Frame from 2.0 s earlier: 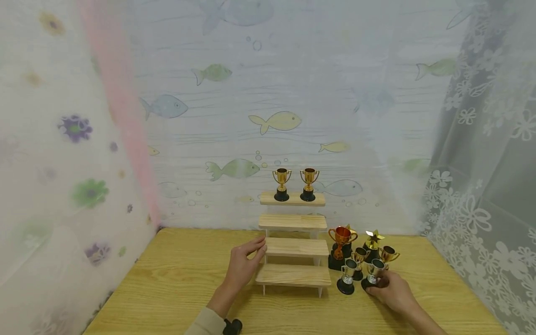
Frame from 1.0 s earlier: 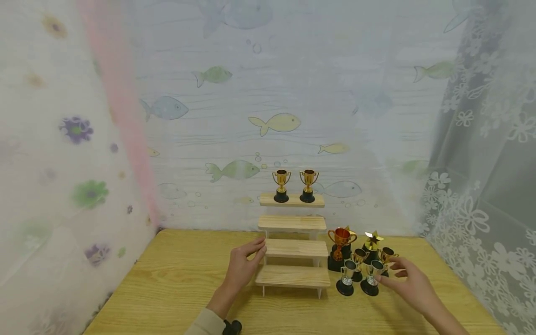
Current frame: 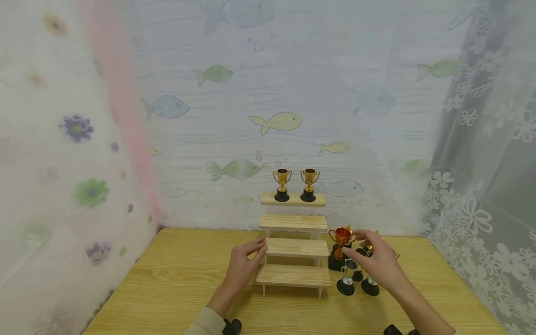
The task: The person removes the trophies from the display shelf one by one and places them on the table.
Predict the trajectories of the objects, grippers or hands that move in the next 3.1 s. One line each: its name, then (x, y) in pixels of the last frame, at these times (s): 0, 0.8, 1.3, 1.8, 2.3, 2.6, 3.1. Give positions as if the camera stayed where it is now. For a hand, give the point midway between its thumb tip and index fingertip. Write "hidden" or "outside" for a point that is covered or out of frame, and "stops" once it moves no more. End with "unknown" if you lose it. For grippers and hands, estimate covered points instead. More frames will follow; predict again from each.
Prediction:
right hand: (344, 240) (325, 220) (318, 211) (314, 198) (310, 191) (308, 191) (305, 191)

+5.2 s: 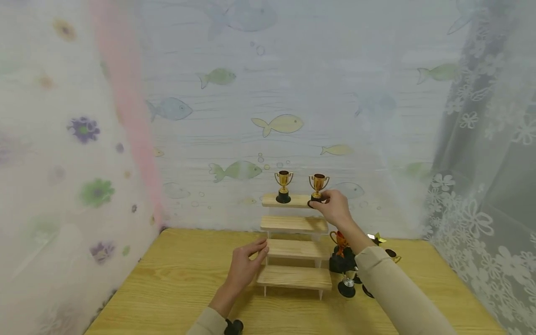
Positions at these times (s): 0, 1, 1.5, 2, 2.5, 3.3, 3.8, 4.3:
small gold trophy cup with black base: (317, 190) (326, 197) (333, 202) (339, 210) (347, 214) (358, 232) (358, 244) (358, 263)
right hand: (311, 200) (321, 207) (329, 213) (335, 219) (341, 224) (351, 241) (352, 255) (352, 274)

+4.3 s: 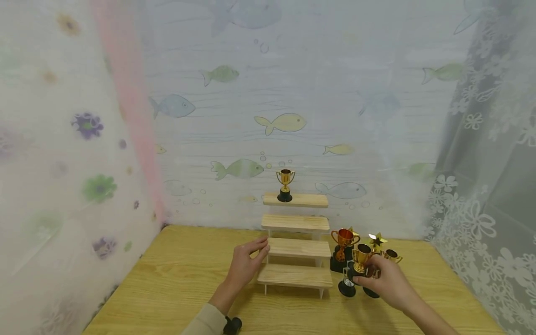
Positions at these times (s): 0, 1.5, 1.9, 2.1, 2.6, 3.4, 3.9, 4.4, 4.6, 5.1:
small gold trophy cup with black base: (359, 262) (363, 293) (364, 294) (363, 297) stops
right hand: (353, 274) (355, 301) (356, 303) (356, 305) (357, 306) (371, 279) (362, 256) (335, 228) (328, 219) (305, 198)

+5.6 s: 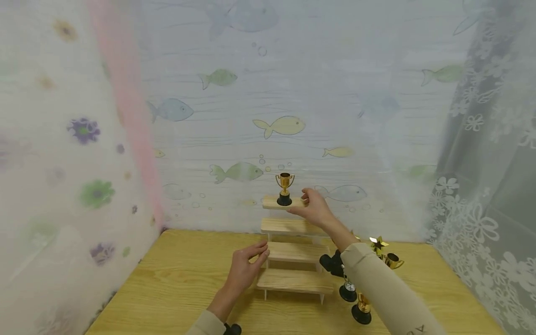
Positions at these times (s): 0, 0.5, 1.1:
right hand: (293, 199) (283, 198) (281, 198)

